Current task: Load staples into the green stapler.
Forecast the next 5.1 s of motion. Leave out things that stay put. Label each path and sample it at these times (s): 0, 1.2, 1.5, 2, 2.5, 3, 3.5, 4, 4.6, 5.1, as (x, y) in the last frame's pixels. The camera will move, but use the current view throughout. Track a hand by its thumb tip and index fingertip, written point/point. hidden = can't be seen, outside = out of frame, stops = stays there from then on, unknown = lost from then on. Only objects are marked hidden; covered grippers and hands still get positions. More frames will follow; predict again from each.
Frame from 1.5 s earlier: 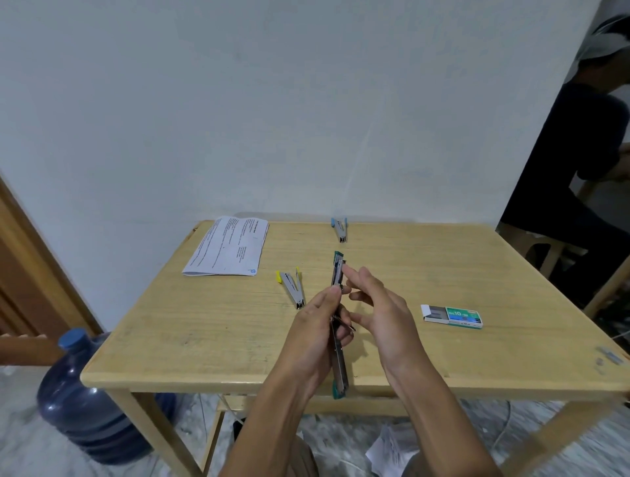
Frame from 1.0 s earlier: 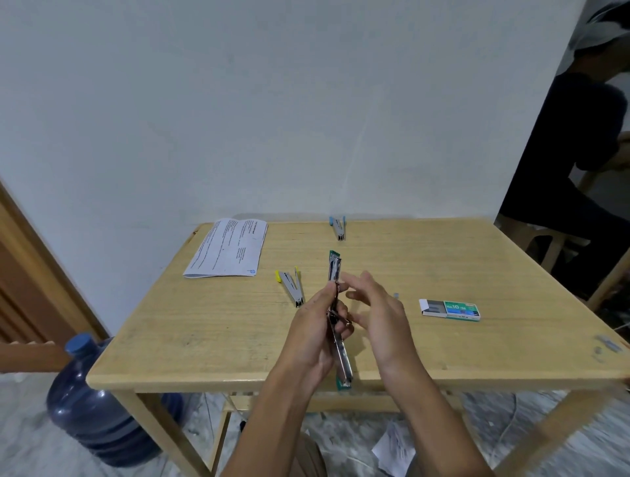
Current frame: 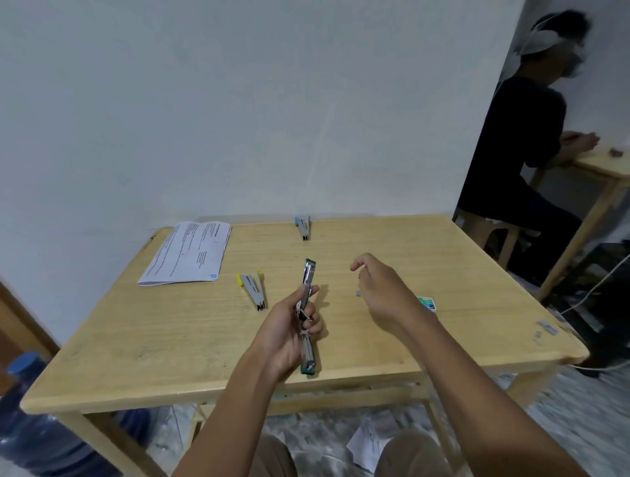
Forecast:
strip of staples: hidden hidden hidden hidden hidden (392, 302) (394, 284) (315, 279) stops
right hand: (368, 270)/(351, 270) (386, 301)/(386, 305) (386, 297)/(389, 303) (393, 302)/(388, 298) (398, 304)/(391, 305) (390, 302)/(395, 307) (394, 279)/(393, 278) (317, 279)/(315, 272) stops

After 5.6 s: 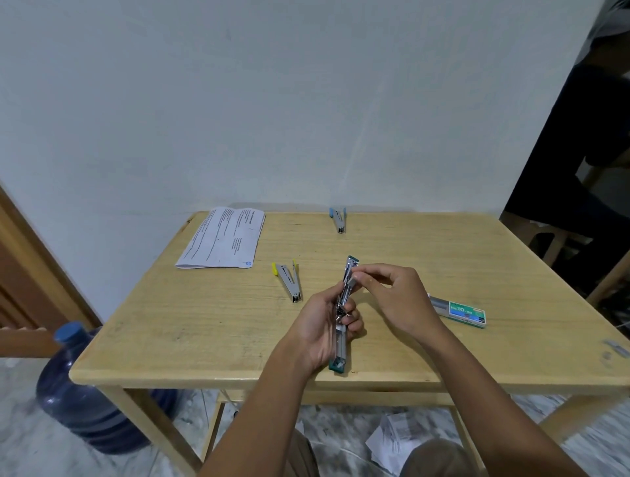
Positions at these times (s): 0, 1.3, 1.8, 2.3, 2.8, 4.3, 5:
green stapler: (342, 313) (341, 312) (340, 312) (340, 313) (337, 312) (338, 317) (357, 282)
left hand: (350, 283)/(363, 287) (350, 283)/(370, 290) (347, 281)/(357, 295) (345, 284)/(360, 292) (339, 281)/(353, 298) (333, 287)/(343, 296) (355, 282)/(371, 293)
right hand: (356, 274)/(351, 269) (354, 300)/(343, 297) (356, 286)/(353, 271) (350, 303)/(347, 300) (342, 281)/(340, 282) (337, 369)/(331, 328) (368, 251)/(350, 269)

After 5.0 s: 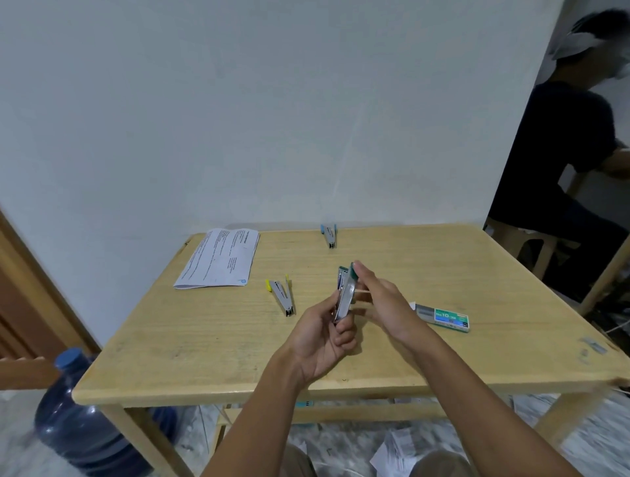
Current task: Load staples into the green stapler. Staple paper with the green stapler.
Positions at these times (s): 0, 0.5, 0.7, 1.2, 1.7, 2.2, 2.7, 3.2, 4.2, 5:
green stapler: (345, 294) (344, 292) (342, 293) (327, 269) (314, 249) (316, 230) (326, 237) (363, 245) (353, 251) (341, 251)
printed white paper: (219, 259) (219, 259) (219, 259) (219, 259) (221, 260) (236, 228) (259, 242) (275, 266) (281, 276) (275, 293)
left hand: (343, 294)/(358, 303) (342, 291)/(361, 303) (342, 293)/(361, 304) (221, 251)/(220, 258) (225, 264)/(185, 264) (211, 224)/(215, 219) (231, 235)/(240, 222) (238, 245)/(237, 239) (247, 243)/(253, 242) (266, 256)/(257, 256)
right hand: (352, 264)/(339, 282) (347, 261)/(336, 277) (345, 261)/(336, 275) (313, 234)/(310, 259) (300, 219)/(298, 247) (287, 220)/(293, 233) (291, 235)/(314, 250) (345, 209)/(325, 233) (314, 243)/(333, 258) (303, 251)/(304, 255)

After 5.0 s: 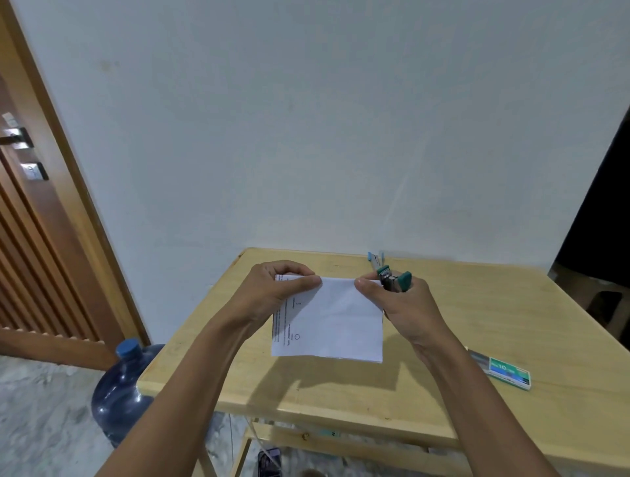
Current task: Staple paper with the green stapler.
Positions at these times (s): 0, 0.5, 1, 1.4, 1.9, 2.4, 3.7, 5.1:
green stapler: (396, 285) (407, 282) (405, 280) (374, 331) (361, 323) (361, 320) (349, 322) (361, 328)
printed white paper: (328, 319) (330, 292) (326, 275) (317, 264) (309, 267) (307, 274) (292, 277) (303, 277)
left hand: (322, 282)/(314, 280) (300, 283)/(306, 283) (343, 307)/(345, 310) (342, 295)/(340, 310) (340, 296)/(343, 310) (344, 298)/(344, 313) (330, 299)/(341, 298) (337, 301)/(345, 317)
right hand: (358, 280)/(358, 284) (376, 271)/(373, 274) (374, 261)/(370, 264) (357, 307)/(359, 313) (342, 319)/(342, 309) (340, 311)/(348, 306) (323, 320)/(336, 310) (341, 304)/(343, 305)

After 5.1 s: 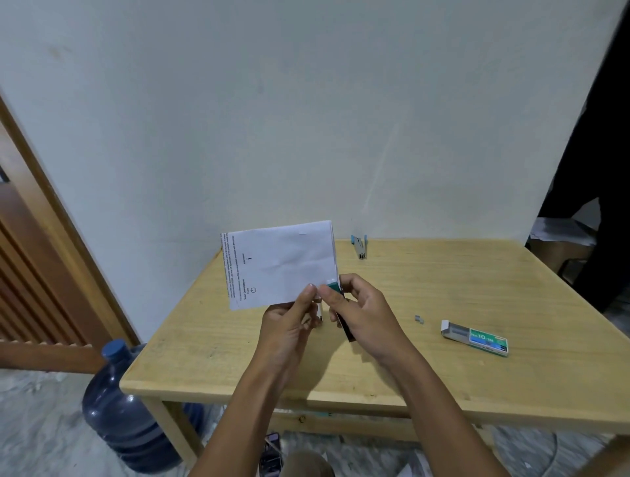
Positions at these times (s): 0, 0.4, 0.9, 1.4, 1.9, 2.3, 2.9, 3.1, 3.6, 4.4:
green stapler: (341, 311) (337, 314) (338, 314) (336, 318) (341, 317) (337, 317) (333, 297) (334, 290) (347, 307) (346, 308)
printed white paper: (281, 264) (283, 260) (283, 260) (283, 264) (287, 256) (291, 251) (293, 252) (293, 246) (302, 249) (301, 255)
left hand: (315, 285)/(326, 301) (315, 284)/(316, 311) (305, 281)/(313, 292) (306, 284)/(315, 295) (341, 309)/(342, 310) (336, 305)/(340, 308) (288, 270)/(294, 280) (294, 267)/(303, 271) (302, 272)/(309, 275) (353, 308)/(355, 315)
right hand: (320, 288)/(322, 289) (312, 286)/(313, 288) (315, 286)/(313, 284) (309, 288)/(312, 290) (319, 283)/(312, 283) (317, 284)/(312, 284) (332, 276)/(318, 297) (332, 277)/(320, 293) (343, 265)/(325, 283) (336, 271)/(327, 280)

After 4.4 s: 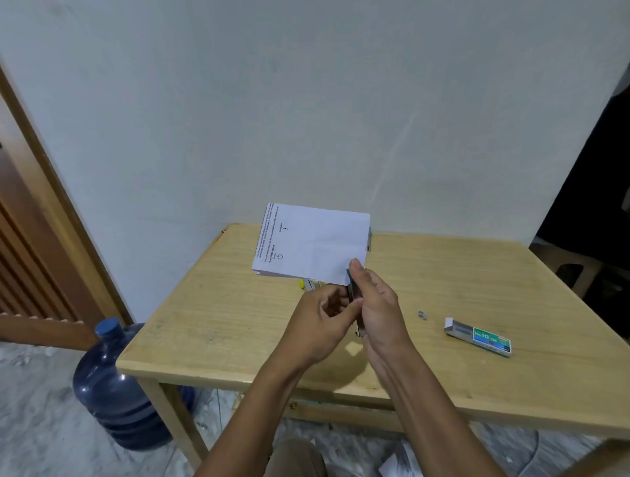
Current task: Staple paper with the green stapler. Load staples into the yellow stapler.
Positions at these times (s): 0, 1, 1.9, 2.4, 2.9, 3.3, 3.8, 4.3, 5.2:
green stapler: (354, 300) (368, 300) (340, 259) (334, 248) (337, 238) stops
printed white paper: (312, 243) (241, 266) (248, 264) (247, 259) stops
yellow stapler: (308, 285) (308, 285) (308, 285) (308, 285) (308, 285) (313, 290) (340, 292) (379, 300) (388, 327)
left hand: (361, 300)/(363, 307) (254, 271)/(253, 289) (267, 276)/(250, 282) (267, 271)/(250, 275) (263, 270)/(248, 274) (273, 265)/(268, 267) (336, 273)/(332, 300) (343, 268)/(346, 286) (351, 278)/(357, 293)
right hand: (347, 261)/(336, 270) (360, 276)/(354, 290) (333, 260)/(347, 264) (333, 258)/(339, 258) (328, 241)/(341, 239) (324, 278)/(329, 295) (343, 277)/(343, 272) (402, 282)/(387, 287) (360, 284)/(351, 277)

